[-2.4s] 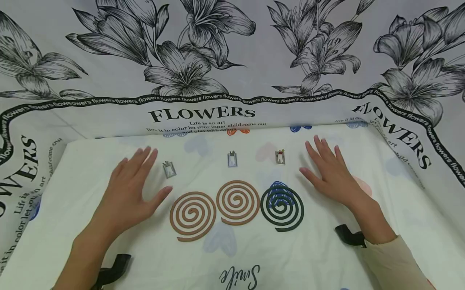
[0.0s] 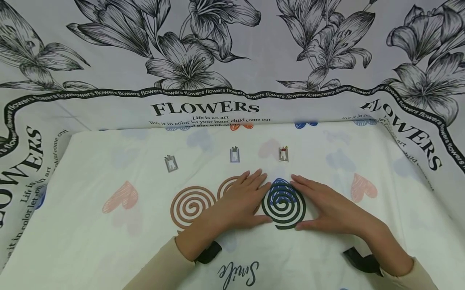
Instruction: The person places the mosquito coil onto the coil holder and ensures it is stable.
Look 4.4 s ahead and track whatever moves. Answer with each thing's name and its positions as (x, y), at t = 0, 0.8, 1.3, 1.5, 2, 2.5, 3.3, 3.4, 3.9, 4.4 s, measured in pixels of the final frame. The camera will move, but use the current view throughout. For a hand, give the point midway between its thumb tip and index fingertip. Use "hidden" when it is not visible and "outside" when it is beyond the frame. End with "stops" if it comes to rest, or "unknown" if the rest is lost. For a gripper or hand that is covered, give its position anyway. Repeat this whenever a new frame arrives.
dark green mosquito coil: (283, 205) (283, 205) (283, 205) (283, 205) (284, 205) (284, 201) (280, 197) (281, 197) (279, 195) (280, 192)
left hand: (267, 203) (267, 206) (269, 207) (270, 207) (270, 206) (268, 200) (264, 195) stops

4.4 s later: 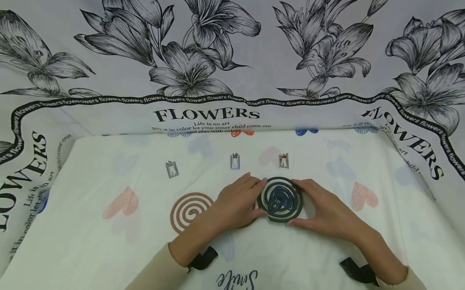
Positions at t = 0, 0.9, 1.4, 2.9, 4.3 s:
dark green mosquito coil: (280, 199) (279, 190) (282, 176) (290, 150) (291, 149)
left hand: (263, 198) (265, 193) (266, 180) (276, 151) (276, 151)
right hand: (286, 203) (285, 192) (286, 182) (295, 150) (292, 139)

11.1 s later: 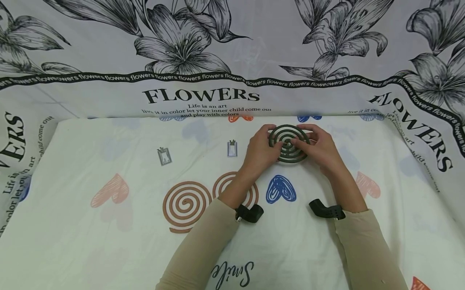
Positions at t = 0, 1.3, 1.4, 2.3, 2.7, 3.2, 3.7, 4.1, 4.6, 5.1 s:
left hand: (274, 134) (273, 131) (274, 132) (281, 146) (263, 160) (238, 175) (225, 186) (218, 193) (218, 197) (216, 196)
right hand: (290, 133) (294, 129) (296, 128) (296, 125) (283, 130) (256, 161) (243, 191) (242, 194) stops

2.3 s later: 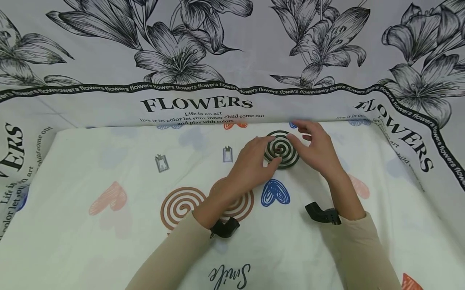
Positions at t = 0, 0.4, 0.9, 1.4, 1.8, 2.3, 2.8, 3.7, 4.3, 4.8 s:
left hand: (273, 149) (256, 163) (233, 177) (220, 188) (214, 195) (213, 199) (212, 199) unknown
right hand: (287, 130) (275, 135) (250, 164) (237, 192) (237, 196) stops

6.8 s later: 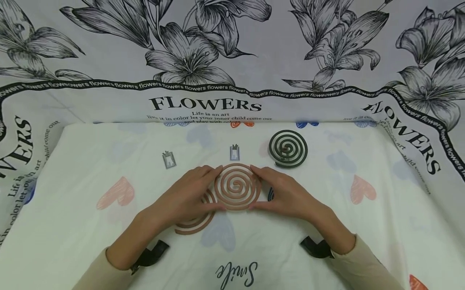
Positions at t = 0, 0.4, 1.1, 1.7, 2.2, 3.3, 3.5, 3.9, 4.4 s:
brown mosquito coil: (238, 187) (236, 183) (237, 171) (235, 161) (235, 148) (235, 142) stops
left hand: (219, 189) (219, 184) (219, 171) (216, 151) (215, 139) (220, 133) stops
right hand: (245, 189) (244, 186) (243, 166) (238, 152) (240, 137) (238, 129) stops

